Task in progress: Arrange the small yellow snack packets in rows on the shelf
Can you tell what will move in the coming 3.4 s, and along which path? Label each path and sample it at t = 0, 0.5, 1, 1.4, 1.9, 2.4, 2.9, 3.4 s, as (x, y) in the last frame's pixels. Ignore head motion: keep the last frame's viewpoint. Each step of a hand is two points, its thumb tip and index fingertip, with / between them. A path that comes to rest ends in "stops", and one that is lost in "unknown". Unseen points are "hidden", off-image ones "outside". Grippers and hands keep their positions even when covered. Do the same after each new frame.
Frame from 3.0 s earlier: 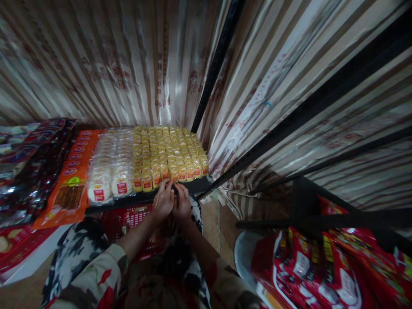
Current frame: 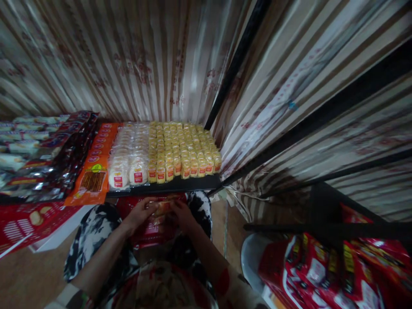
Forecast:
small yellow snack packet: (164, 207) (173, 188) (177, 174) stops
left hand: (161, 206)/(158, 200) (170, 187)/(169, 177) (179, 176)/(182, 167) (178, 177)/(184, 168) (175, 189)/(180, 179) (176, 189)/(181, 175) stops
right hand: (171, 201)/(169, 203) (181, 195)/(182, 189) (183, 192)/(179, 180) (181, 190)/(179, 177) (183, 189)/(180, 176) (189, 185)/(185, 172) stops

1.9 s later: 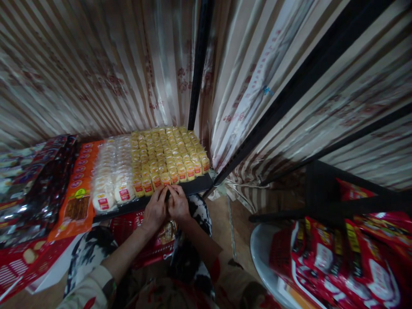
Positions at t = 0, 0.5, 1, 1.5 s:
right hand: (172, 198)/(166, 185) (177, 192)/(171, 179) stops

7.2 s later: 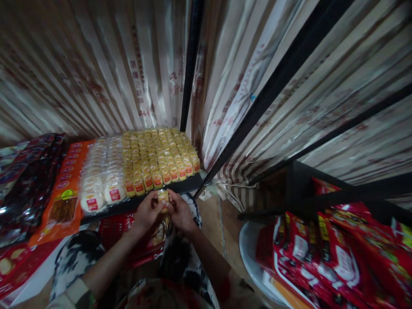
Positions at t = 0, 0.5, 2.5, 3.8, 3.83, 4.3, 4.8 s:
small yellow snack packet: (163, 198) (194, 172) (197, 167) stops
left hand: (164, 201)/(162, 196) (196, 175)/(195, 171) (196, 182)/(200, 173) unknown
right hand: (168, 203)/(166, 189) (190, 194)/(197, 180) (193, 187)/(190, 176) unknown

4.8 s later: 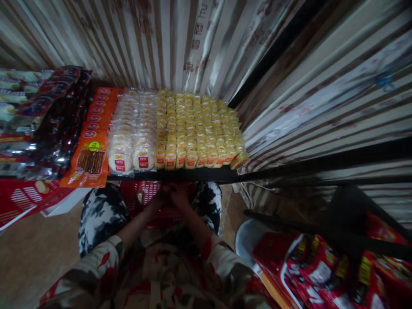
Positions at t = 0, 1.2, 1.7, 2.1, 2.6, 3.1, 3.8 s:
small yellow snack packet: hidden (214, 177) (235, 164) stops
left hand: (171, 197)/(170, 195) (215, 176)/(216, 168) (236, 166)/(238, 159) (237, 166)/(239, 156) (232, 173)/(236, 168) (227, 175)/(233, 167) (229, 175)/(236, 164)
right hand: (169, 188)/(168, 184) (224, 193)/(228, 181) (230, 186)/(232, 173) (229, 183)/(232, 169) (227, 181)/(232, 169) (223, 179)/(231, 167) (225, 177)/(234, 165)

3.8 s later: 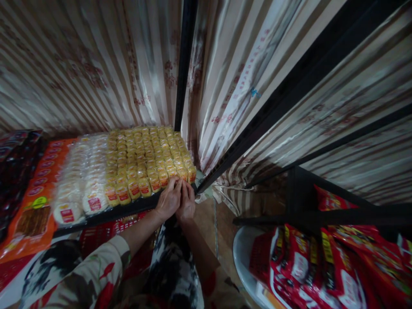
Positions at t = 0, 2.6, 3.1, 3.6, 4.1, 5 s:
small yellow snack packet: hidden hidden (118, 247) (134, 229) (151, 214) (173, 182)
left hand: (181, 190)/(185, 178) (134, 231)/(133, 238) (118, 242)/(118, 244) (125, 218)/(129, 228) (150, 215)/(148, 205) (171, 184)/(171, 174)
right hand: (179, 193)/(183, 179) (140, 231)/(132, 228) (133, 247)/(123, 236) (140, 234)/(137, 224) (154, 220)/(151, 211) (174, 203)/(173, 187)

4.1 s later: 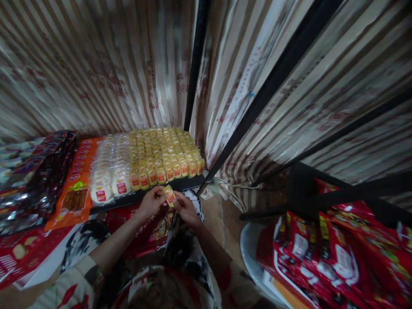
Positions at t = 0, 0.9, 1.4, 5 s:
small yellow snack packet: (169, 196) (185, 172) stops
left hand: (168, 195)/(166, 189) (184, 173)/(184, 165) (184, 178)/(186, 172) (147, 218)/(149, 223)
right hand: (172, 200)/(169, 193) (187, 189)/(186, 176) (188, 187)/(186, 175) (156, 216)/(151, 217)

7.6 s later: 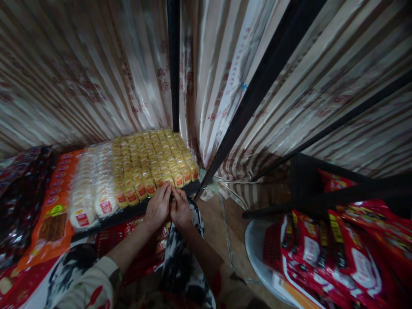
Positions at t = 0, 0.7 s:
right hand: (176, 202)/(171, 186) (182, 196)/(180, 181)

